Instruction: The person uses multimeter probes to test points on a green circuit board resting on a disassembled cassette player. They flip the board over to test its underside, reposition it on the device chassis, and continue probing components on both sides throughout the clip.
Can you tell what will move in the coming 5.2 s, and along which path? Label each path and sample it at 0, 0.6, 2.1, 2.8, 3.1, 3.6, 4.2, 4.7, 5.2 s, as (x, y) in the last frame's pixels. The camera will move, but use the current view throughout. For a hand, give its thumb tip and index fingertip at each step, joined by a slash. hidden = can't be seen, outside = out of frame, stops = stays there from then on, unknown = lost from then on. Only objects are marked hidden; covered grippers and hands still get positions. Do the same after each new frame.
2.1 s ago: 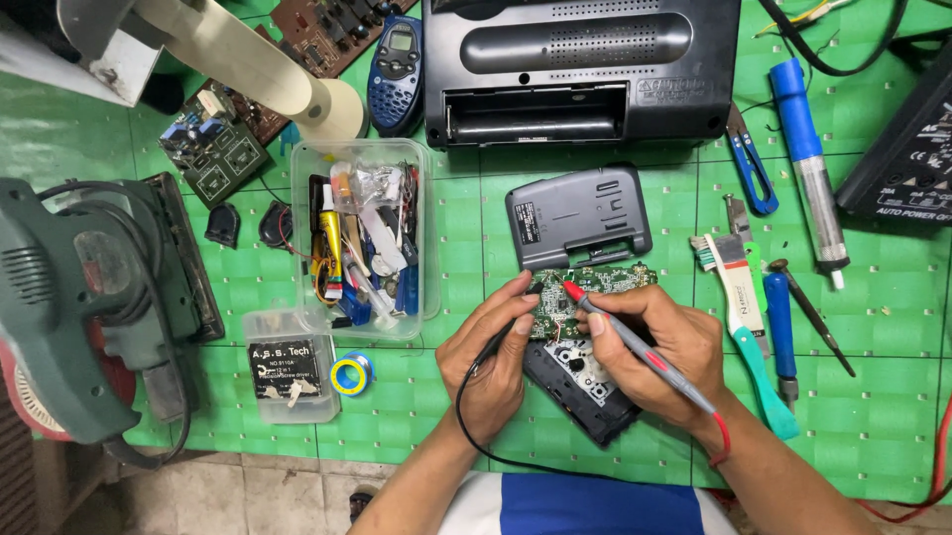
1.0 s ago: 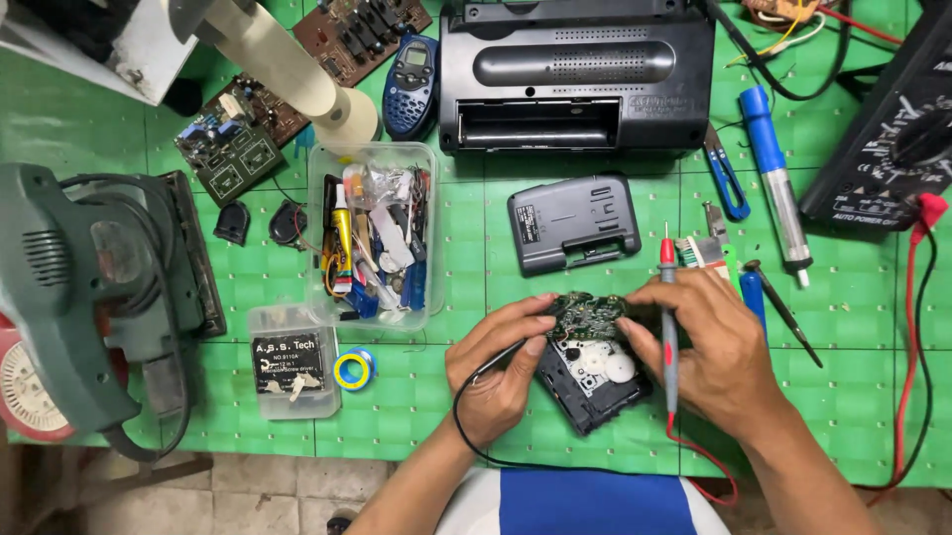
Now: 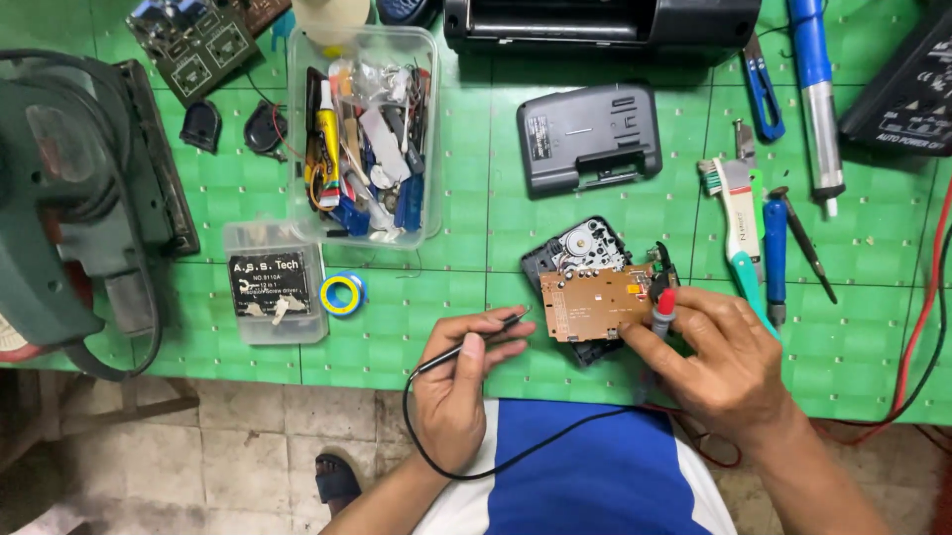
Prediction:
red and gray multimeter probe: (662, 324) (698, 320) (760, 375) (684, 405) (682, 407) (675, 405) stops
black multimeter probe: (466, 345) (470, 347) (473, 361) (517, 391) (520, 392) stops
left hand: (473, 340)/(497, 331) (483, 339)/(507, 329) (496, 358)/(503, 332) (550, 380)/(554, 360) (558, 380)/(560, 361) stops
right hand: (647, 330)/(622, 326) (643, 342)/(664, 293) (746, 404)/(728, 329) (625, 373)/(632, 363) (622, 370)/(628, 367) (617, 370)/(622, 365) stops

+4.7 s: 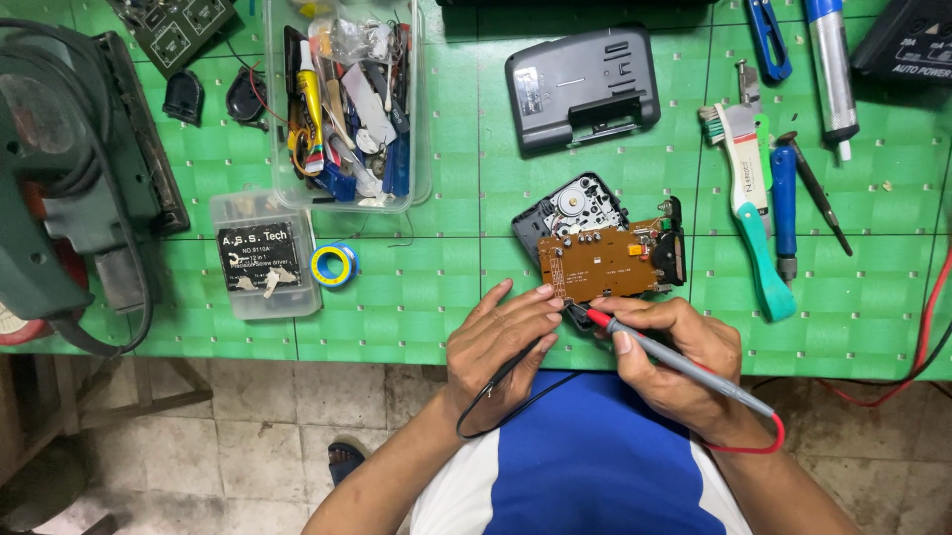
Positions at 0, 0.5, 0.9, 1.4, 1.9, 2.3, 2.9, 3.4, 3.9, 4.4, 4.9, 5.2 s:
red and gray multimeter probe: (677, 360) (675, 361) (675, 361) (674, 360) (675, 361) (679, 362) (681, 363) (681, 363) (712, 363) (674, 305) (674, 303) (694, 296)
black multimeter probe: (519, 355) (519, 356) (517, 354) (517, 355) (517, 355) (518, 357) (523, 360) (523, 360) (516, 357) (487, 332) (486, 304) (486, 294)
left hand: (559, 334)/(563, 319) (558, 333)/(562, 318) (553, 334)/(558, 321) (554, 333)/(558, 320) (552, 334)/(559, 320) (555, 337)/(561, 323) (563, 337)/(567, 322) (563, 336)/(568, 321) (552, 338)/(557, 325) (524, 316)/(532, 303) (527, 290)/(538, 273) (527, 279)/(533, 259)
right hand: (613, 327)/(620, 322) (612, 329)/(616, 323) (613, 329)/(616, 323) (611, 328)/(617, 323) (612, 328)/(618, 322) (615, 329)/(620, 323) (618, 328)/(622, 324) (618, 327)/(622, 324) (660, 322)/(658, 290) (700, 274)/(633, 258) (676, 300)/(637, 255) (672, 274)/(649, 249)

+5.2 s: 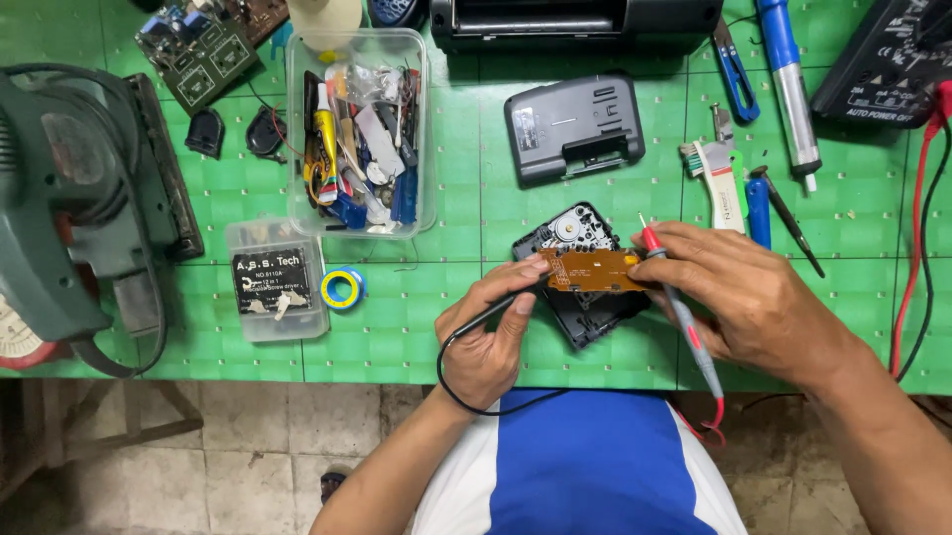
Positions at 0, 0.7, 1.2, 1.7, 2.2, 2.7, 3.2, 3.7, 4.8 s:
green and brown circuit board: (602, 270) (615, 234) (617, 218) (620, 217) (612, 228) (605, 212) (600, 212) stops
red and gray multimeter probe: (681, 312) (719, 255) (701, 235) (740, 310) (709, 272) (704, 288) stops
black multimeter probe: (491, 311) (507, 252) (515, 246) (514, 255) (508, 259) (500, 255) stops
left hand: (529, 296)/(534, 278) (541, 239)/(549, 216) (557, 233)/(562, 214) (554, 238)/(556, 225) (550, 241)/(556, 224) (542, 241)/(548, 225) (539, 236)/(544, 221) (535, 239)/(543, 232) (539, 239)/(545, 239)
right hand: (660, 292)/(639, 269) (668, 238)/(647, 225) (664, 210)/(637, 193) (676, 269)/(671, 241) (655, 236)/(659, 204) (628, 264)/(619, 241) (614, 264)/(602, 245) (623, 263)/(610, 245) (625, 265)/(612, 249)

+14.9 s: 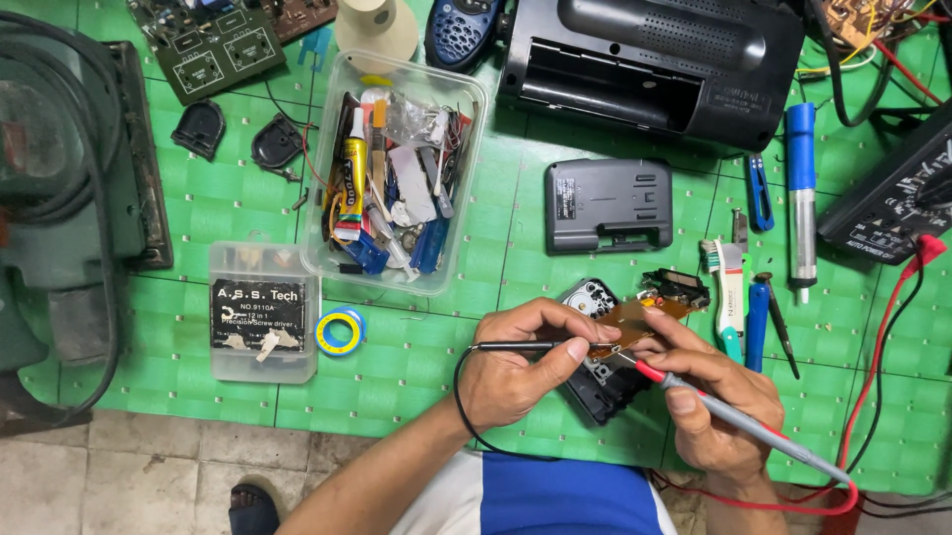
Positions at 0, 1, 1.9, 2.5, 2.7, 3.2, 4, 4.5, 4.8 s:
right hand: (673, 384)/(657, 360) (654, 389)/(645, 352) (678, 383)/(660, 360) stops

